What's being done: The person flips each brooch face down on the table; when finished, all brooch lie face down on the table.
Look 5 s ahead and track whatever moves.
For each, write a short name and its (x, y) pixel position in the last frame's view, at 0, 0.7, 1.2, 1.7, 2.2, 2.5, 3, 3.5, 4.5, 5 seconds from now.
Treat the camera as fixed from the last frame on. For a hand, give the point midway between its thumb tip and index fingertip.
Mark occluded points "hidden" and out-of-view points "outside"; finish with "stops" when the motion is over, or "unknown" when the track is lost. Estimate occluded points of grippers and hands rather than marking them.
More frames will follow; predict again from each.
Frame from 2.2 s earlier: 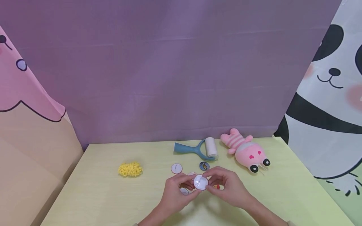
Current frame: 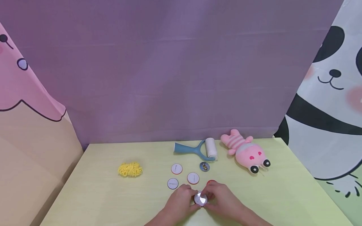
red round brooch with yellow star: (212, 183) (212, 183) (212, 183) (213, 187) (213, 187) (214, 186) (213, 179) (212, 171) (214, 167) (217, 170)
left hand: (206, 198) (208, 194) (216, 185) (216, 186) (216, 186) (217, 186) (217, 176) (216, 169) (217, 165) (219, 165)
right hand: (208, 198) (217, 185) (224, 184) (223, 186) (221, 187) (221, 186) (222, 178) (220, 171) (225, 167) (226, 166)

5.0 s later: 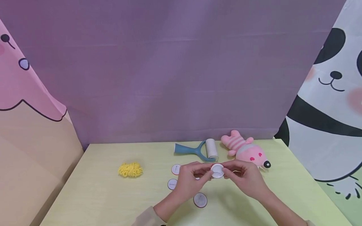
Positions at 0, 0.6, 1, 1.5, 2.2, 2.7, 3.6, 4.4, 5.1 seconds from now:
red round brooch with yellow star: (217, 171) (217, 174) (216, 176) (217, 184) (217, 190) stops
left hand: (219, 166) (221, 175) (220, 175) (222, 182) (222, 189) (221, 191) (207, 163) (211, 168) (215, 167)
right hand: (226, 167) (225, 171) (223, 176) (223, 183) (224, 189) (223, 191) (219, 167) (217, 171) (219, 173)

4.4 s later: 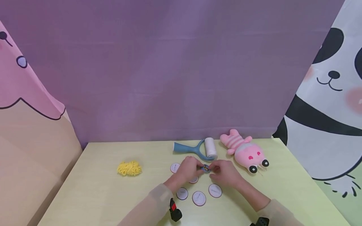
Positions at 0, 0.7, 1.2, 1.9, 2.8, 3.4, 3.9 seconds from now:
blue round brooch with cartoon picture: (206, 169) (209, 169) (215, 163) (218, 158) (216, 163) (214, 166) (210, 171)
left hand: (210, 166) (214, 166) (218, 160) (221, 154) (220, 161) (218, 164) (215, 168)
right hand: (216, 170) (218, 171) (224, 165) (228, 161) (225, 162) (222, 166) (218, 169)

